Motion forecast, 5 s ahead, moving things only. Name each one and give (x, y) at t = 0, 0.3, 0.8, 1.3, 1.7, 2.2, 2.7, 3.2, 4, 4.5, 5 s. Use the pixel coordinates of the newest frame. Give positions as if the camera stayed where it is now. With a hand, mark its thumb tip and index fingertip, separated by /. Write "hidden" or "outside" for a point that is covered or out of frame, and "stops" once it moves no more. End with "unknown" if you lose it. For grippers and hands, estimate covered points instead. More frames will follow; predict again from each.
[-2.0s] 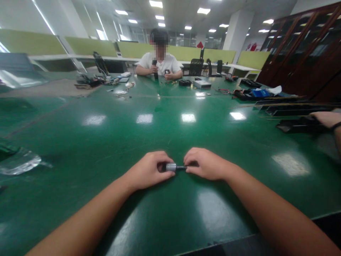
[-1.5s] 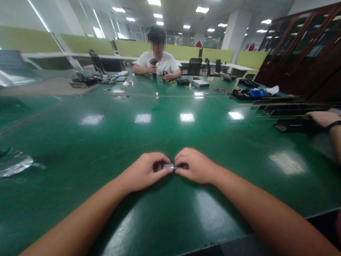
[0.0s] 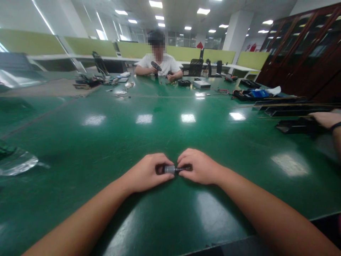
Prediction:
right hand: (181, 173)/(178, 171) (182, 173)/(178, 172) (183, 173)/(180, 171) (187, 172)/(184, 171) (188, 172)/(185, 171) (191, 171)/(187, 170) (192, 171)/(188, 170) (194, 170)/(190, 169) (176, 175)/(175, 171) (181, 175)/(177, 168) (179, 174)/(176, 172)

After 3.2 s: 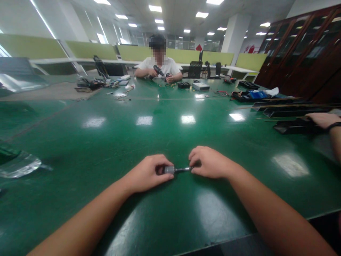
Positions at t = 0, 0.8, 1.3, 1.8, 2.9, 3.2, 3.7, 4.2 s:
right hand: (193, 171)/(190, 170) (176, 176)/(174, 172) (180, 176)/(176, 169) (179, 175)/(176, 173) (181, 174)/(178, 173) (182, 174)/(179, 173) (183, 177)/(181, 174) (186, 175)/(184, 174)

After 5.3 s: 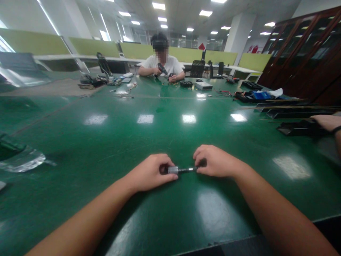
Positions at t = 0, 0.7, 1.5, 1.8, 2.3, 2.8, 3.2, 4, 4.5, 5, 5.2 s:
right hand: (198, 171)/(195, 170) (183, 174)/(182, 173) (184, 178)/(182, 167) (185, 179)/(182, 170) (185, 178)/(180, 170) (183, 179)/(179, 168) (185, 178)/(182, 169) (185, 178)/(182, 170) (183, 175)/(181, 171) stops

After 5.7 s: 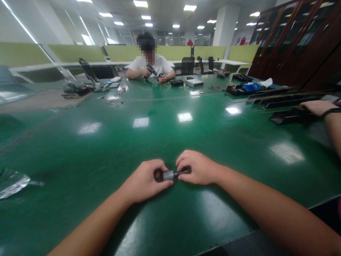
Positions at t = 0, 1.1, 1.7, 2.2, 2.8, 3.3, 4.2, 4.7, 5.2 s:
right hand: (179, 178)/(178, 176) (183, 175)/(183, 173) (187, 174)/(185, 172) (192, 171)/(190, 170) (175, 178)/(174, 176) (175, 185)/(174, 175) (178, 180)/(176, 177) stops

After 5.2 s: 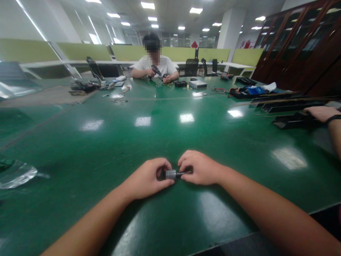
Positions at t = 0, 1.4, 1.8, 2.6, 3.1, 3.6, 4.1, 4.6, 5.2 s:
right hand: (182, 177)/(181, 176) (189, 174)/(187, 174) (191, 173)/(188, 173) (185, 176)/(184, 175) (179, 176)/(178, 175) (180, 179)/(178, 173) (179, 176)/(176, 174) (181, 175)/(178, 175) (182, 176)/(180, 174)

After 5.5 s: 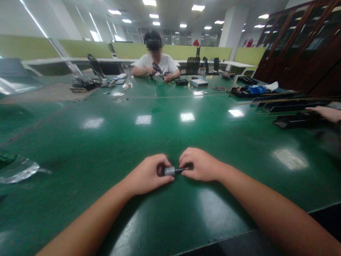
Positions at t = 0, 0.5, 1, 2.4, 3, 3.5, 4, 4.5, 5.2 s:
left hand: (172, 178)/(169, 172) (172, 178)/(169, 172) (172, 178)/(169, 172) (175, 172)/(173, 171) (171, 179)/(172, 171) stops

